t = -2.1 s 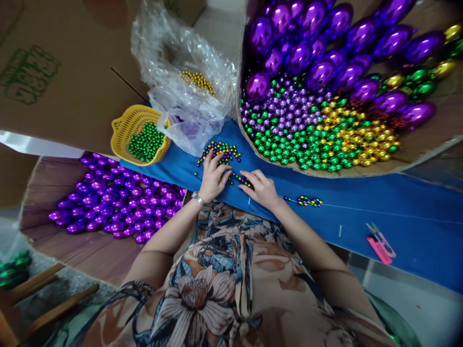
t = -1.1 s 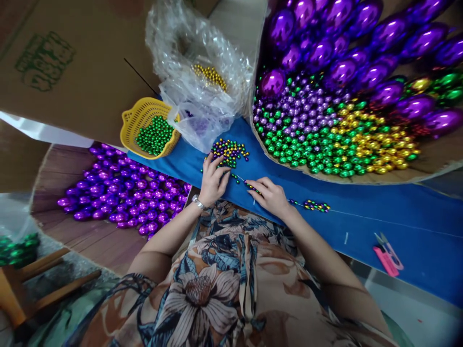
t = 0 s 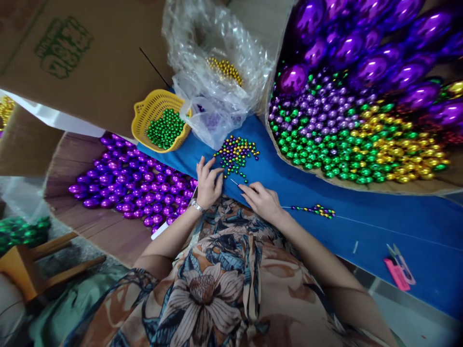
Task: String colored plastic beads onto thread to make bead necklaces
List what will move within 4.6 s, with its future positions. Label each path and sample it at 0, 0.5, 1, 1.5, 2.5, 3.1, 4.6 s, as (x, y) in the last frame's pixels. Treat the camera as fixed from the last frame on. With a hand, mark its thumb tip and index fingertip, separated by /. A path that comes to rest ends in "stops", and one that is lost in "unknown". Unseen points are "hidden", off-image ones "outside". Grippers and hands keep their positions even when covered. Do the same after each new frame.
long metal beading needle: (237, 184) (233, 182) (232, 183) (230, 183) (234, 183) (235, 181) (272, 186)
thread strung with small multicolored beads: (318, 210) (318, 210) (318, 210) (318, 210) (318, 210) (318, 210) (311, 204)
left hand: (222, 176)/(223, 171) (222, 181)/(224, 176) (221, 181)/(224, 175) (222, 181)/(224, 175) (226, 183)/(228, 177) (226, 181)/(227, 178) (266, 173)/(258, 171)
right hand: (244, 195)/(239, 186) (239, 192)/(235, 184) (239, 193)/(234, 185) (236, 193)/(232, 185) (239, 193)/(235, 184) (241, 192)/(237, 183) (275, 195)/(273, 186)

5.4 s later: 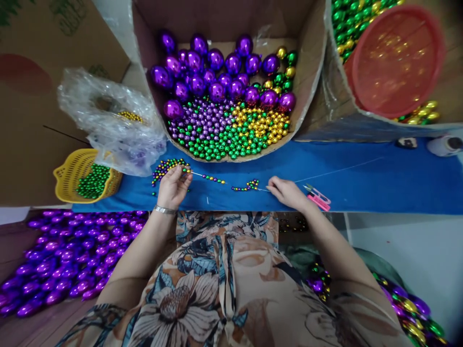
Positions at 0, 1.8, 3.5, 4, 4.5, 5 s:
long metal beading needle: (194, 173) hidden hidden hidden hidden (310, 120)
thread strung with small multicolored beads: (247, 186) (293, 182) hidden (329, 162) (316, 160) (337, 158)
right hand: (269, 186)/(269, 187) (268, 157)/(263, 164) unknown

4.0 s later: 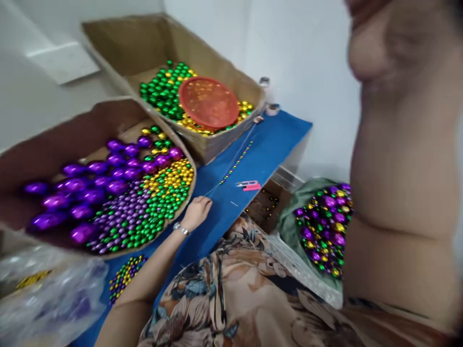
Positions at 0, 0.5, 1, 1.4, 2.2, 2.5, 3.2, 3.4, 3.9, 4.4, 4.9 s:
long metal beading needle: hidden hidden (188, 167) (192, 191) (168, 206) (169, 207) (178, 206) (181, 196) (187, 190) (188, 189) (177, 186)
thread strung with small multicolored beads: (237, 163) (222, 175) (235, 161) stops
small light purple bead: hidden hidden hidden hidden (138, 208) (137, 208) (160, 207) (187, 197) (193, 192) (194, 191) (187, 189)
left hand: (211, 202)/(212, 203) (174, 220)/(178, 217) (170, 241)/(181, 223) (142, 205)/(148, 203) (133, 206)/(139, 203) (133, 208)/(137, 203) (154, 208)/(159, 204) (147, 191)/(154, 188) (164, 160)/(167, 150) (158, 145)/(159, 143) (140, 176)/(142, 168)

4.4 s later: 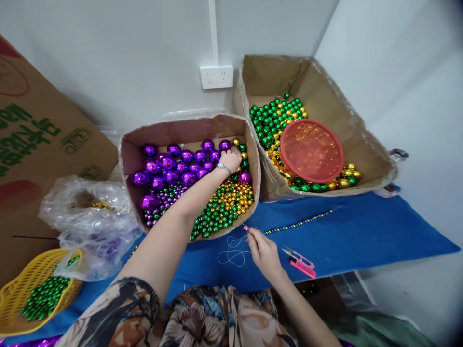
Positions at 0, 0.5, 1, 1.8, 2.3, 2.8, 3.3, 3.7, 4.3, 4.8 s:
long metal beading needle: (242, 222) (236, 215) (228, 220) (229, 231) (230, 235) (231, 238) (238, 229) (237, 228) (222, 227) (220, 255)
small light purple bead: (246, 228) (243, 225) (240, 230) (238, 237) (237, 241) (235, 242) (247, 238) (244, 237) (238, 241) (227, 258)
medium green bead: hidden (217, 189) (204, 207) (208, 227) (209, 230) (214, 238) (236, 233) (235, 231) (226, 236) (213, 273)
small gold bead: hidden hidden hidden hidden hidden hidden hidden (217, 195) (209, 219) (211, 262)
left hand: (238, 160)/(239, 158) (216, 190)/(221, 181) (207, 208)/(210, 196) (217, 229)/(220, 214) (220, 234)/(220, 217) (229, 242)/(226, 221) (209, 203)/(213, 198) (217, 199)/(220, 194) (208, 219)/(211, 213) (209, 252)/(210, 251)
right hand: (251, 236)/(246, 232) (248, 235)/(244, 229) (244, 239)/(241, 234) (241, 246)/(237, 241) (241, 249)/(236, 244) (240, 251)/(236, 246) (249, 248)/(246, 242) (248, 247)/(244, 242) (243, 250)/(239, 244) (232, 266)/(228, 258)

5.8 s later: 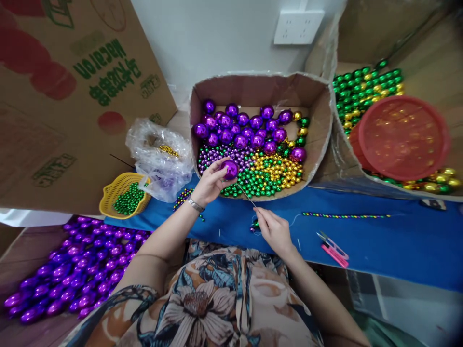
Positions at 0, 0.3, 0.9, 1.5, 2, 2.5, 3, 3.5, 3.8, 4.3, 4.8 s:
long metal beading needle: (248, 199) (257, 203) (250, 200) (253, 205) (255, 208) (257, 209) (257, 210) (264, 216) (271, 212) (255, 192) (254, 194)
large shiny purple bead: (229, 171) (230, 174) (237, 183) (243, 194) (246, 197) (246, 198) (246, 199) (257, 209) (267, 204) (263, 204) (260, 206)
left hand: (228, 169)/(229, 159) (222, 164)/(231, 163) (241, 188)/(238, 171) (249, 202)/(244, 182) (251, 211)/(248, 186) (249, 204)/(247, 186) (247, 204)/(245, 187) (247, 201)/(252, 189) (253, 184)/(256, 184) (249, 176)/(250, 174) (248, 179)/(247, 176)
right hand: (259, 215)/(253, 208) (262, 215)/(257, 209) (260, 214)/(255, 209) (259, 216)/(253, 212) (261, 217)/(255, 215) (262, 218)/(256, 214) (266, 219)/(260, 215) (267, 220)/(263, 218) (276, 218)/(272, 216) (272, 218)/(268, 216) (270, 219)/(266, 217)

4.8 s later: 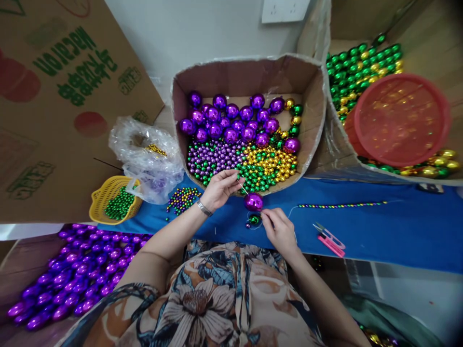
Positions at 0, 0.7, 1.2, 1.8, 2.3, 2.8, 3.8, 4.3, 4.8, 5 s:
long metal beading needle: (246, 191) (248, 194) (278, 213) (280, 205) (315, 212) (398, 214) hidden hidden (318, 229) (266, 205)
large shiny purple bead: (253, 202) (255, 203) (271, 207) (275, 214) (276, 212) (240, 215) (242, 217) (247, 217) (241, 221) (239, 222)
small green bead: (239, 177) (245, 183) (283, 209) (293, 214) (299, 217) (258, 222) (251, 222) (255, 229) stops
left hand: (238, 176)/(237, 173) (242, 178)/(237, 177) (266, 199)/(264, 197) (284, 198)/(283, 196) (283, 226)/(285, 205) (243, 224)/(245, 208) (245, 223)/(252, 212) (249, 223)/(252, 210) (238, 229)/(249, 225) (243, 229)/(250, 221)
right hand: (264, 215)/(260, 214) (265, 216)/(261, 213) (280, 217)/(279, 215) (284, 211)/(277, 208) (346, 211)/(335, 206) (451, 218)/(440, 210) outside (433, 240)/(413, 231) (315, 233)/(309, 226) (281, 214)/(274, 210)

